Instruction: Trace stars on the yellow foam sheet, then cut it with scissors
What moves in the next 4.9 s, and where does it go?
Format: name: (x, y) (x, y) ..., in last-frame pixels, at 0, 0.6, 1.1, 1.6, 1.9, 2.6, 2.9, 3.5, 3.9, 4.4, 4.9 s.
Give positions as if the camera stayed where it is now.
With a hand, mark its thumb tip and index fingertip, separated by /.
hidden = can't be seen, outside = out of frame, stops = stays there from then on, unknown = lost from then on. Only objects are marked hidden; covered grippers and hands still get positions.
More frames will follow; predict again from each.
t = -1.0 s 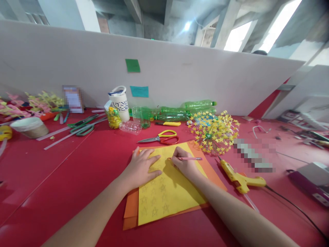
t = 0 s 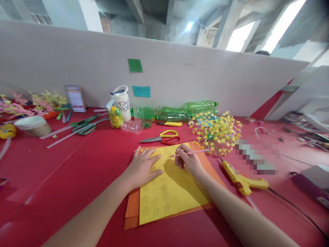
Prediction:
pink pencil: (191, 153) (188, 159) (187, 159) (188, 159) (188, 159) (189, 159) (189, 160) (186, 163) (187, 163) (188, 161) (187, 165)
right hand: (177, 152)/(178, 156) (173, 162)/(175, 163) (172, 164)/(174, 164) (173, 160)/(174, 162) (173, 161)/(174, 162) (174, 163)/(176, 163) (173, 163)/(175, 163) (170, 163)/(172, 165) (173, 162)/(174, 164) (175, 162)/(177, 163) (173, 165)/(174, 166)

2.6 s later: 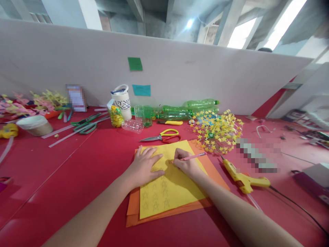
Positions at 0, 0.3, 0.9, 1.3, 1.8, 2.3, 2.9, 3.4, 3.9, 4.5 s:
yellow foam sheet: (170, 178) (171, 178) (170, 177) (170, 178) (170, 178) (171, 178) (171, 178) (168, 171) stops
right hand: (175, 161)/(177, 162) (174, 162)/(176, 162) (171, 162)/(173, 163) (174, 161)/(175, 162) (176, 160)/(178, 162) (174, 164)/(175, 165) (176, 154)/(178, 158) (174, 164)/(173, 163) (171, 164)/(173, 165) (172, 161)/(173, 162)

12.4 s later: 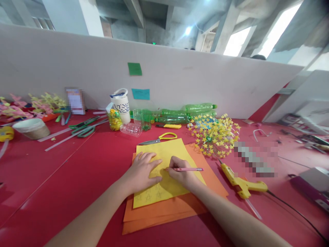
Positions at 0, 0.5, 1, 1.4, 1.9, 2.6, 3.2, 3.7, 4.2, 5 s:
pink pencil: (186, 169) (188, 168) (185, 172) (187, 168) (194, 156) (193, 157) (192, 159) (187, 164) stops
yellow foam sheet: (164, 172) (164, 172) (164, 171) (164, 171) (166, 170) (167, 169) (165, 160) stops
left hand: (162, 178)/(163, 162) (162, 178)/(163, 162) (163, 178)/(163, 162) (162, 178)/(163, 162) (163, 177)/(162, 159) (145, 153)/(147, 150) (161, 175)/(160, 157) (163, 178)/(162, 160) stops
right hand: (171, 170)/(173, 171) (173, 169)/(175, 170) (170, 173)/(172, 173) (170, 170)/(172, 171) (181, 154)/(180, 159) (180, 156)/(180, 160) (176, 156)/(175, 158) (171, 167)/(173, 167) stops

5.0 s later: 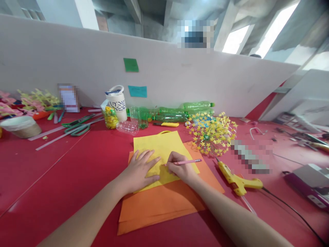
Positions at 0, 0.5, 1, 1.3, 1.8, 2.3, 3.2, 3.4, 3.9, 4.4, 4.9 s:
pink pencil: (185, 162) (182, 163) (183, 161) (184, 162) (185, 162) (183, 163) (184, 165) (184, 166) (182, 170) (183, 167) (186, 163)

